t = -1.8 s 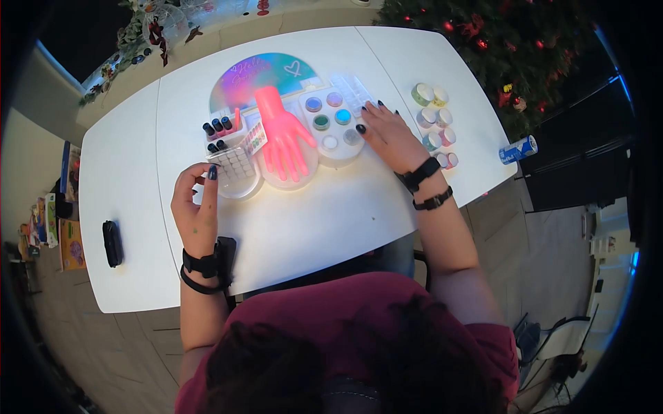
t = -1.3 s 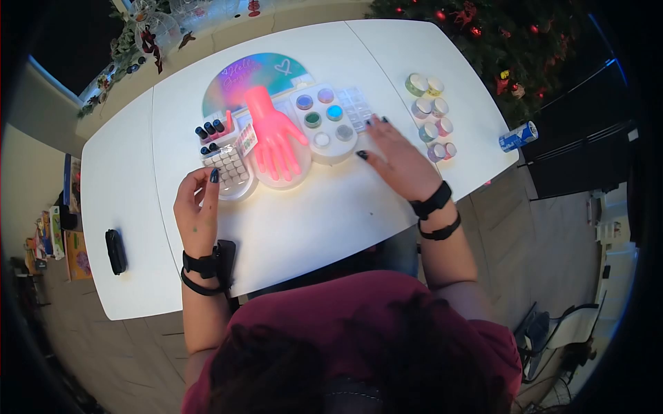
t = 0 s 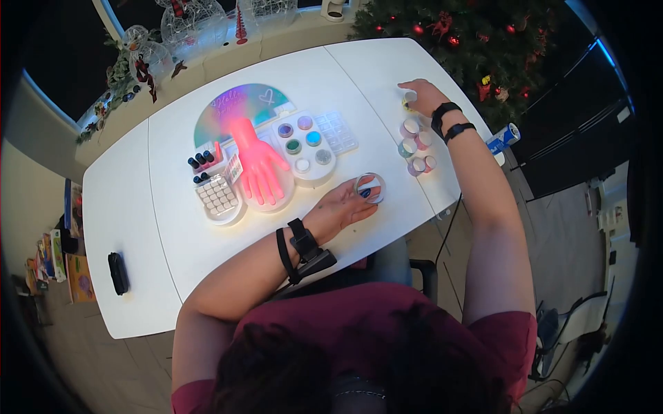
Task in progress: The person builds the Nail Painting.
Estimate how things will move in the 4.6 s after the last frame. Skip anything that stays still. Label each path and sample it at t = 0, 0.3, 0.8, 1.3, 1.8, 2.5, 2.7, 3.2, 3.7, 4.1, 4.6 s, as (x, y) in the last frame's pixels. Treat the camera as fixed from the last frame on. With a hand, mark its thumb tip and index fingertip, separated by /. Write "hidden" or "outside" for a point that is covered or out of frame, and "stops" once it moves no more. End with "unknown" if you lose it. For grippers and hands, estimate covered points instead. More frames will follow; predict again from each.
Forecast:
yellow paper ring: (408, 99) (389, 108) (375, 193) hidden hidden hidden hidden hidden hidden hidden hidden
white patterned paper ring: (410, 127) (410, 127) (410, 127) (411, 128) (398, 128) (372, 193) (367, 189) (363, 192) (362, 189) (365, 191) hidden
left hand: (366, 192)/(372, 175) (363, 188)/(372, 175) (362, 195)/(373, 180) (358, 184)/(373, 179) (358, 182)/(373, 178) (355, 182)/(372, 178) (350, 177)/(369, 176) (350, 177)/(367, 175) (348, 175)/(369, 173) (349, 177)/(365, 174) (357, 179)/(371, 176)
right hand: (412, 101)/(401, 84) (393, 114)/(386, 100) (383, 198)/(376, 180) (414, 134)/(412, 117) (393, 133)/(394, 118) (374, 196)/(367, 174) (374, 195)/(366, 166) (357, 215)/(360, 166) (378, 199)/(376, 185) (375, 202)/(374, 176) (424, 124)/(421, 110)

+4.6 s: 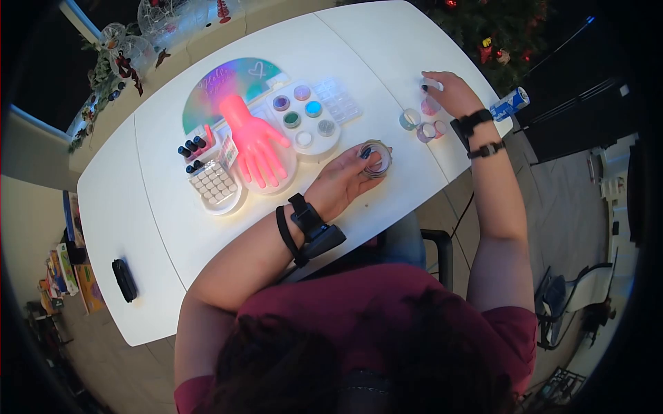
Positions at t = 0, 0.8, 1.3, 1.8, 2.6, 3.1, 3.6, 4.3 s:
pale lavender paper ring: (430, 86) (377, 153) hidden hidden hidden hidden hidden hidden
teal paper ring: (409, 119) (409, 119) (409, 119) (409, 119) (382, 161) (376, 169) hidden hidden
pink paper ring: (430, 107) (430, 107) (430, 107) (430, 107) (430, 107) (430, 107) (430, 107) (394, 134)
right hand: (430, 87)/(426, 72) (386, 164)/(383, 151) (385, 177)/(383, 166) (430, 129)/(426, 104) (393, 170)/(384, 152) (385, 174)/(381, 158) (391, 168)/(384, 139) (400, 139)/(392, 122)

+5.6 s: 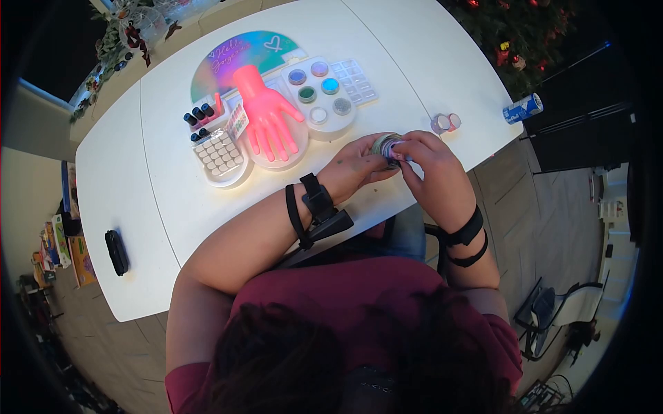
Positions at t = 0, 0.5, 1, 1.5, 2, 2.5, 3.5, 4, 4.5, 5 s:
purple paper ring: (440, 123) (440, 123) (440, 123) (440, 123) (440, 123) (440, 123) (427, 128) (400, 148) (397, 152) (394, 152)
right hand: (406, 157)/(402, 146) (403, 157)/(401, 147) (405, 157)/(400, 140) (406, 156)/(401, 138) (423, 147)/(416, 131) (442, 147)/(432, 123) (432, 137)/(430, 113) (411, 155)/(407, 140) (406, 160)/(400, 147) (405, 160)/(402, 147)

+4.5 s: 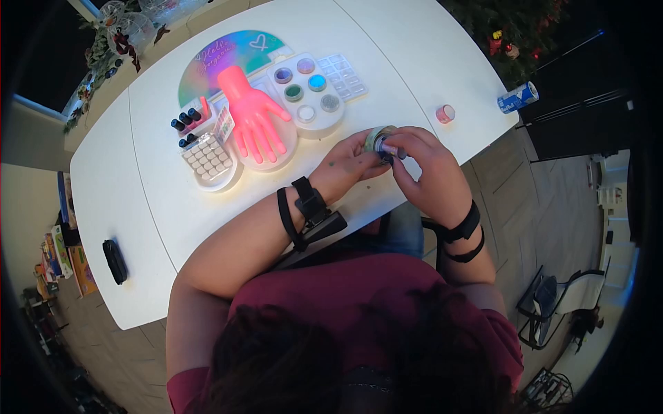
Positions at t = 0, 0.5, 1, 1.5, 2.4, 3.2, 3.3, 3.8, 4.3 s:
small pink paper ring: (445, 114) (445, 114) (445, 114) (445, 114) (397, 144) (396, 152) (396, 154) (391, 150) (382, 160)
left hand: (379, 150)/(391, 133) (382, 150)/(393, 132) (381, 151)/(391, 133) (381, 144)/(391, 136) (379, 139)/(390, 132) (381, 142)/(391, 134) (382, 141)/(392, 135) (379, 140)/(392, 132) (373, 135)/(385, 128)
right hand: (398, 156)/(391, 143) (397, 156)/(393, 142) (398, 156)/(397, 139) (435, 127)/(434, 100) (401, 149)/(398, 130) (401, 157)/(398, 143) (400, 157)/(397, 144) (392, 155)/(392, 135) (384, 167)/(390, 144)

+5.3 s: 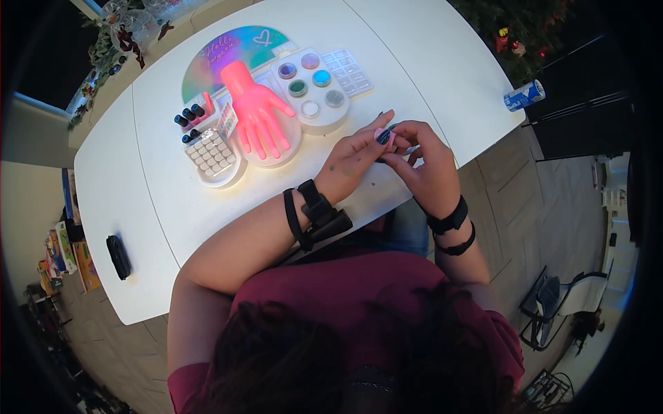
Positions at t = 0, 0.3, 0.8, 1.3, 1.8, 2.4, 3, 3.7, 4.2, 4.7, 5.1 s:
green patterned paper ring: hidden hidden (402, 144) (402, 144) (402, 144) (402, 144) (400, 143) (399, 151) (399, 154) (323, 167) (196, 167)
small pink paper ring: (386, 139) (386, 141) (382, 133) (388, 124) (402, 138) (417, 128) (404, 146) (402, 154) hidden hidden hidden
left hand: (384, 139)/(400, 140) (384, 135)/(397, 157) (373, 127)/(397, 137) (375, 132)/(395, 133) (382, 141)/(407, 138) (384, 139)/(397, 123) (385, 138)/(393, 119) (390, 146)/(398, 124) (383, 140)/(394, 120) (324, 162)/(318, 122) (210, 161)/(202, 126)
right hand: (385, 150)/(399, 126) (393, 147)/(394, 127) (388, 164)/(392, 157) (390, 165)/(387, 129) (401, 149)/(401, 126) (418, 133)/(423, 113) (414, 149)/(409, 133) (406, 155)/(409, 141) (403, 171)/(405, 154) (346, 161)/(343, 148) (228, 161)/(221, 150)

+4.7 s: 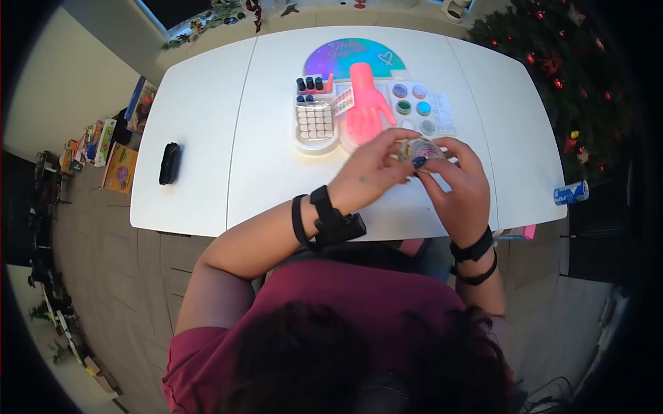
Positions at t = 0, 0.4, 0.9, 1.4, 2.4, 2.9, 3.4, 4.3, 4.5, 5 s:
green patterned paper ring: (420, 155) (332, 110) (294, 120) (316, 124) (313, 126) (312, 129) (318, 130) stops
clear tray of white false nails: (315, 121) (316, 121) (318, 122) (310, 107) (312, 107) (312, 116) (313, 119) (317, 124) stops
left hand: (410, 163)/(415, 135) (327, 119)/(329, 93) (294, 127)/(299, 106) (309, 137)/(310, 116) (299, 139)/(300, 112) (293, 137)/(288, 125) (294, 137)/(297, 128) (274, 101)/(278, 101) (275, 65)/(283, 69) (301, 70)/(305, 64)
right hand: (425, 170)/(429, 157) (346, 124)/(347, 112) (328, 101)/(322, 95) (329, 92)/(324, 82) (330, 94)/(326, 85) (332, 102)/(324, 94) (332, 102)/(325, 94) (380, 44)/(379, 32) (405, 47)/(406, 49) (401, 64)/(403, 58)

